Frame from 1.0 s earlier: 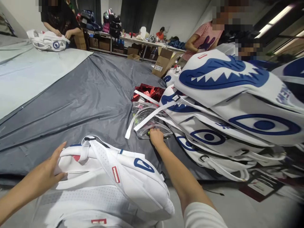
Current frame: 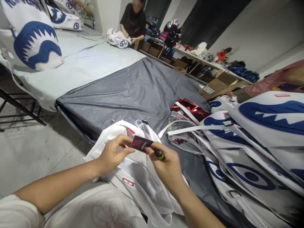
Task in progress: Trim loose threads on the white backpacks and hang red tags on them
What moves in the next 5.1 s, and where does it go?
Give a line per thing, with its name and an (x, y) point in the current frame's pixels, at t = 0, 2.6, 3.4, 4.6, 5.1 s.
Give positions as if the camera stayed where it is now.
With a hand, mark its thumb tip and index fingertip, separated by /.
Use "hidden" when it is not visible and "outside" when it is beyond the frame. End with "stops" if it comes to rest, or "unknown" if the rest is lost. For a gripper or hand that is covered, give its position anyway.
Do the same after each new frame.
white shark-print backpack: (138, 174) hidden outside outside outside
green thread snips: (158, 154) hidden outside (179, 148) (179, 148)

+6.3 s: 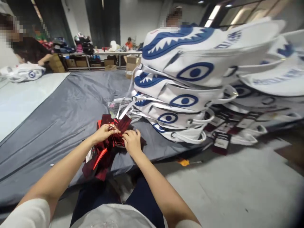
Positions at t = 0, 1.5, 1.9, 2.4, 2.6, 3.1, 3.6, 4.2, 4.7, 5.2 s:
bunch of red hang tags: (110, 142) (133, 129) stops
red hang tag with barcode card: hidden (147, 149) (151, 152) (153, 150) (151, 150) (156, 147) (182, 136) (165, 142) (171, 146) (165, 145)
left hand: (118, 131)/(117, 133) (158, 137)/(162, 136) (160, 136)/(163, 134) (164, 136)/(168, 137) (164, 135)/(167, 136) (183, 137)/(179, 138) (170, 133)/(166, 133) (170, 131)/(168, 129) (178, 137)/(180, 139) (174, 136)/(176, 138)
right hand: (122, 137)/(120, 136) (172, 139)/(172, 133) (172, 140)/(170, 134) (179, 139)/(177, 136) (178, 137)/(177, 136) (190, 135)/(188, 137) (189, 138)/(188, 139) (184, 138)/(180, 138) (182, 135)/(179, 136) (179, 137)/(177, 139)

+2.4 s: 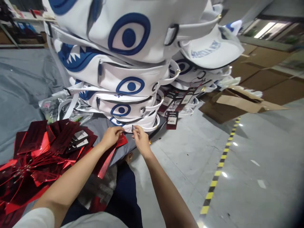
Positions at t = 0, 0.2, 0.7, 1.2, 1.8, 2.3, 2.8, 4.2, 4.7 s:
red hang tag with barcode card: (110, 154) (108, 154) (111, 152) (137, 128) (121, 141) (127, 145) (121, 146) (121, 146) (126, 147)
left hand: (121, 132)/(125, 131) (121, 132)/(124, 131) (136, 132)/(134, 131) (122, 132)/(123, 128) (124, 127)/(123, 124) (132, 133)/(135, 133) (129, 131)/(132, 132) (128, 131)/(128, 132) (130, 129)/(129, 129)
right hand: (135, 132)/(134, 128) (134, 130)/(133, 128) (143, 125)/(143, 128) (144, 129)/(144, 129) (138, 131)/(135, 131) (135, 129)/(134, 130) (134, 132)/(132, 133) (131, 131)/(129, 134) (133, 127)/(134, 125)

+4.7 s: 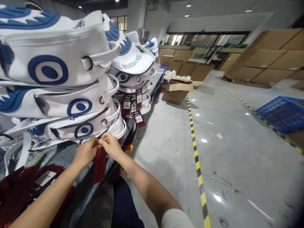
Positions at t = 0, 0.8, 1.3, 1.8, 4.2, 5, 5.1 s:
bunch of red hang tags: (26, 193) (26, 193) (26, 193) (26, 193) outside outside outside
red hang tag with barcode card: (99, 165) (98, 170) (98, 172) (98, 172) (108, 162) stops
right hand: (101, 142)/(101, 139) (99, 145)/(106, 139) (95, 148)/(104, 141) (96, 146)/(103, 141) outside (107, 126)/(104, 123) (107, 126)/(104, 123)

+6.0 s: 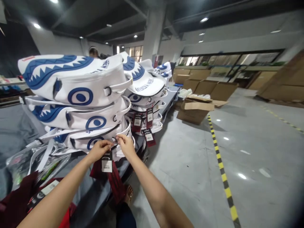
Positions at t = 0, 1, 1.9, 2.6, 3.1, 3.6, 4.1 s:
red hang tag with barcode card: (105, 165) (99, 165) (98, 169) (100, 168) (99, 168) (96, 164) (94, 162)
right hand: (120, 138)/(116, 136) (114, 144)/(115, 145) (116, 145)/(115, 149) (114, 146)/(114, 150) (114, 147)/(114, 151) (112, 146)/(113, 145) (113, 145)/(114, 143)

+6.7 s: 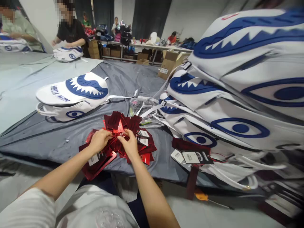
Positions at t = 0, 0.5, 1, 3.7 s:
bunch of red hang tags: (118, 141) (129, 135) (150, 130) hidden
red hang tag with barcode card: (95, 161) (104, 158) (185, 154) hidden
left hand: (111, 137)/(113, 138) (114, 122)/(120, 120) (229, 137)/(231, 139) unknown
right hand: (119, 136)/(122, 132) (136, 132)/(142, 124) (294, 142)/(300, 140) unknown

